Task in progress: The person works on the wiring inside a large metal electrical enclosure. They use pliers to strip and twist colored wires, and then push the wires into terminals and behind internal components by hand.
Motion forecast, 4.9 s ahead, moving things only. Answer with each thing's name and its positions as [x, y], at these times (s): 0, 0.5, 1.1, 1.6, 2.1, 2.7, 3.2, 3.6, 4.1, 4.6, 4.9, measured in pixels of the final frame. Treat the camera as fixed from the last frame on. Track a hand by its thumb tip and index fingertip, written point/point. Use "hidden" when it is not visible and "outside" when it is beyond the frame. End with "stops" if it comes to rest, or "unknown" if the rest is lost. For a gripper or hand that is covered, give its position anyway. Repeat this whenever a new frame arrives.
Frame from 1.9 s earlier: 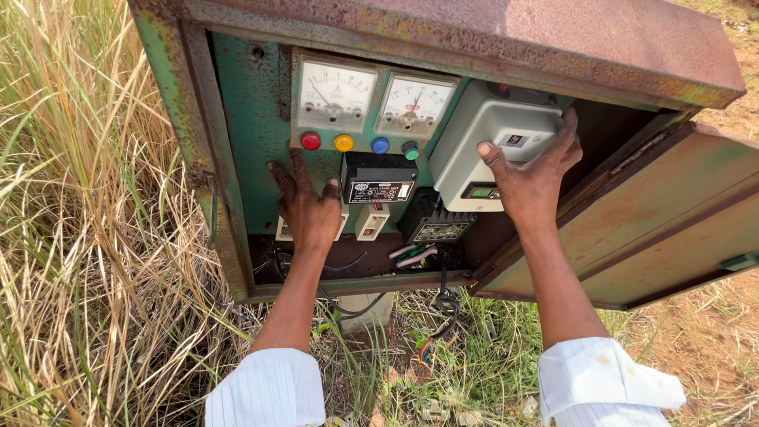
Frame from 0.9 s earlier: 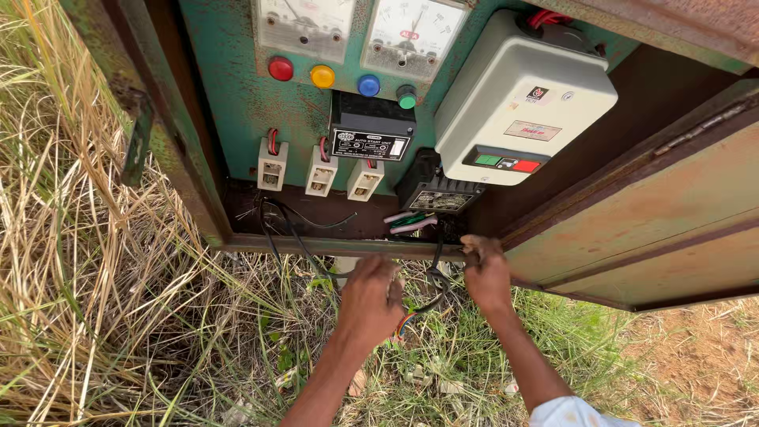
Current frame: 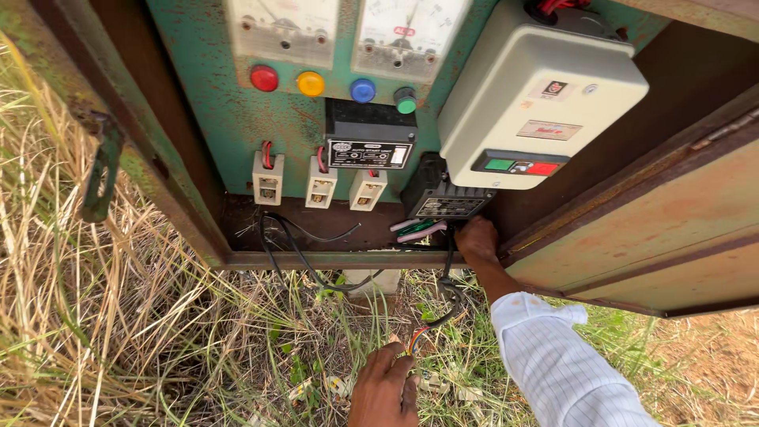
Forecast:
left hand: [408, 382]/[408, 363] [428, 383]/[426, 363] [448, 254]/[443, 223] [418, 295]/[415, 264] [409, 311]/[406, 281] [427, 301]/[424, 271] [476, 247]/[460, 207] [466, 254]/[456, 219] [476, 246]/[463, 212] [477, 226]/[464, 195] [478, 230]/[461, 198]
right hand: [457, 231]/[472, 229] [470, 218]/[465, 212] [452, 224]/[456, 211] [461, 209]/[460, 202] [454, 210]/[456, 206] [454, 209]/[453, 203] [457, 209]/[457, 203] [449, 216]/[448, 203] [459, 211]/[449, 202] [459, 204]/[451, 203] [461, 203]/[451, 204]

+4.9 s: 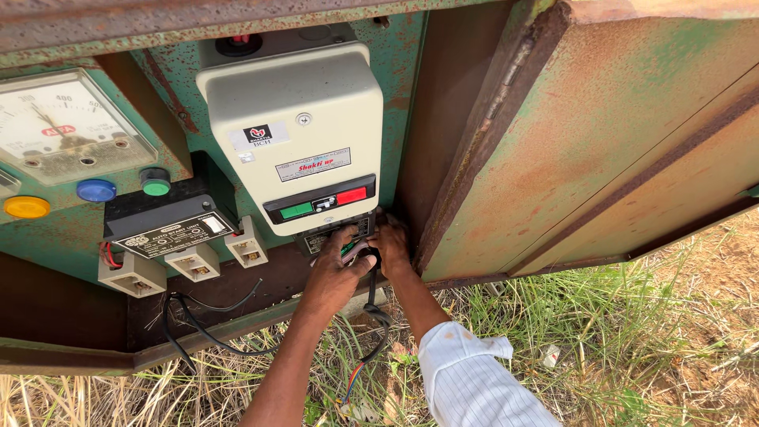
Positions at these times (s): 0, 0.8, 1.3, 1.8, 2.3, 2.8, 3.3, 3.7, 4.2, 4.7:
left hand: [373, 260]/[352, 227] [374, 265]/[351, 231] [370, 269]/[349, 231] [357, 275]/[339, 250] [369, 290]/[352, 263] [374, 299]/[356, 271] [375, 301]/[357, 273] [375, 303]/[360, 277] [378, 315]/[364, 291] [370, 326]/[357, 309]
right hand: [380, 218]/[370, 221] [383, 223]/[371, 226] [377, 227]/[372, 227] [382, 217]/[375, 219] [383, 222]/[371, 223] [383, 222]/[374, 221] [388, 222]/[373, 219] [387, 223]/[375, 222] [395, 221]/[380, 220] [396, 218]/[385, 219]

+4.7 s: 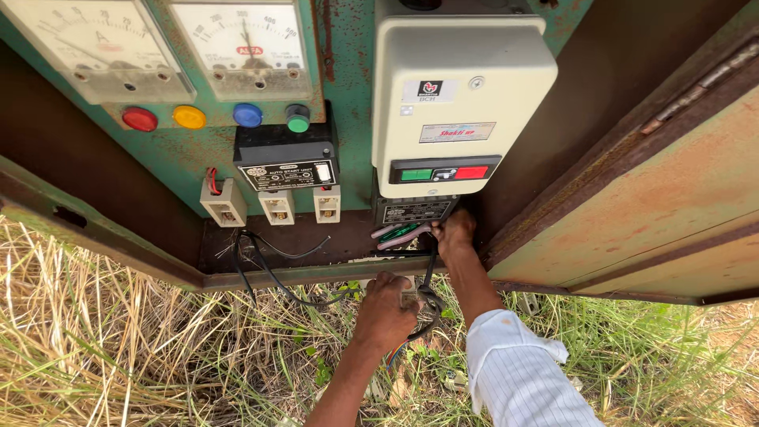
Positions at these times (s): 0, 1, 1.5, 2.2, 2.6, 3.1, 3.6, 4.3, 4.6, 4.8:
knotted black cable with colored wire ends: [431, 299] [431, 299] [431, 299] [431, 299] [425, 333] [424, 332] [423, 304] stops
left hand: [416, 306]/[405, 287] [402, 279]/[387, 256] [411, 346]/[413, 315] [442, 360]/[423, 322] [400, 327]/[383, 293] [389, 321]/[387, 311] [389, 317]/[388, 310] [392, 336]/[392, 327] [391, 347]/[391, 343] [387, 353]/[388, 347]
right hand: [454, 210]/[443, 208] [420, 263]/[408, 248] [414, 246]/[407, 239] [375, 246]/[387, 244] [400, 282]/[400, 280] [401, 298]/[398, 304] [448, 252]/[457, 236] [428, 236]/[444, 220] [426, 236]/[453, 215] [433, 232]/[455, 214]

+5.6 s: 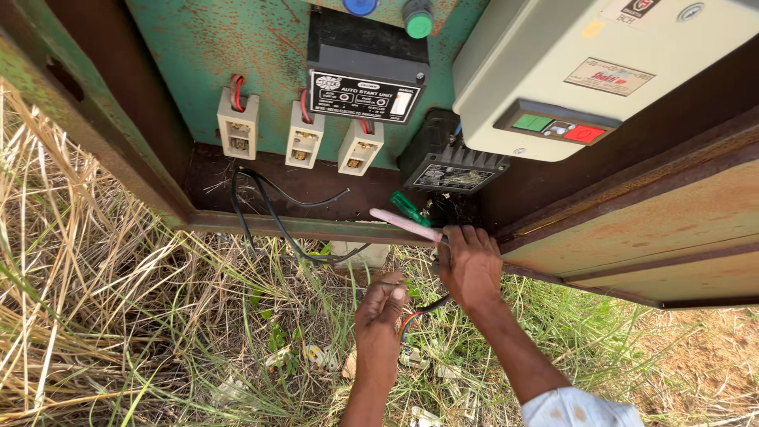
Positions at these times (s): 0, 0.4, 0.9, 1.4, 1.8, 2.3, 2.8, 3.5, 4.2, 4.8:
pliers with pink handles: [427, 232] [406, 286] [384, 301] [384, 311] [382, 320] [370, 302] [378, 264] [438, 251] [501, 244] [487, 213]
green-handled screwdriver: [415, 212] [393, 267] [357, 273] [360, 281] [362, 292] [349, 269] [350, 232] [413, 236] [483, 232] [476, 192]
knotted black cable with colored wire ends: [436, 297] [442, 264] [445, 267] [439, 267] [440, 266] [443, 273] stops
left hand: [396, 290]/[407, 287] [394, 293]/[400, 299] [355, 294]/[368, 305] [363, 312]/[376, 322] [369, 322]/[377, 339] [355, 299]/[360, 313] [354, 262]/[365, 272] [379, 247]/[386, 240] [328, 249]/[338, 245] [321, 253]/[319, 251]
right hand: [443, 245]/[447, 234] [422, 319]/[424, 299] [426, 222]/[420, 213] [417, 218]/[419, 212] [442, 219]/[430, 209] [439, 246]/[431, 232] [411, 303]/[399, 291] [452, 273]/[454, 282] [502, 258]/[501, 262] [485, 225]/[489, 227]

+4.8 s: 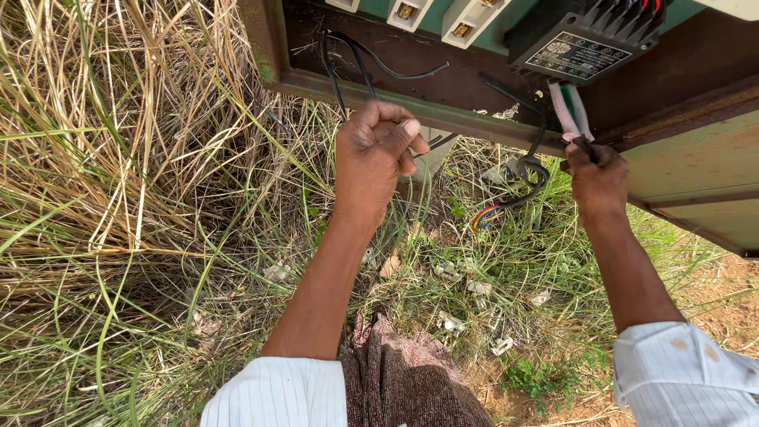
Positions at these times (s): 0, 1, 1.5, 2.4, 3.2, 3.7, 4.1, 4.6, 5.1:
pliers with pink handles: [576, 133] [550, 128] [555, 127] [571, 136] stops
green-handled screwdriver: [570, 107] [553, 107] [554, 109] [570, 116] stops
left hand: [414, 124]/[413, 122] [364, 124]/[373, 117] [377, 127]/[374, 123] [352, 79]/[352, 71] [325, 38]/[327, 33] [329, 46]/[333, 44] [329, 40]/[334, 39] [340, 46]/[335, 53] [326, 43]/[329, 48]
right hand: [571, 147]/[572, 151] [542, 160]/[567, 145] [540, 168]/[562, 146] [557, 168]/[555, 157] [552, 218]/[563, 216] [537, 228]/[549, 230] [533, 230]/[544, 228] [530, 252]/[542, 251] [551, 249]/[556, 234]

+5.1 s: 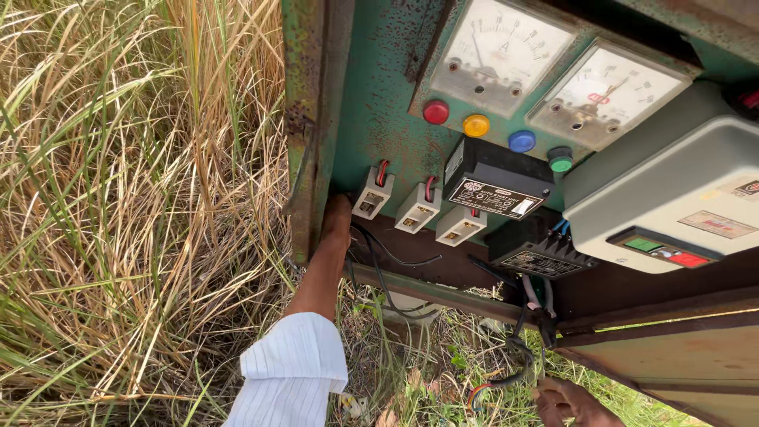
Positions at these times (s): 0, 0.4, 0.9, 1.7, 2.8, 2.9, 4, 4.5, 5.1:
right hand: [536, 396]/[541, 378] [540, 363]/[543, 350] [487, 323]/[487, 309] [402, 313]/[400, 292] [406, 323]/[405, 306] [408, 324]/[406, 308] [408, 329]/[409, 314] [412, 341]/[408, 322] [411, 347]/[410, 329]

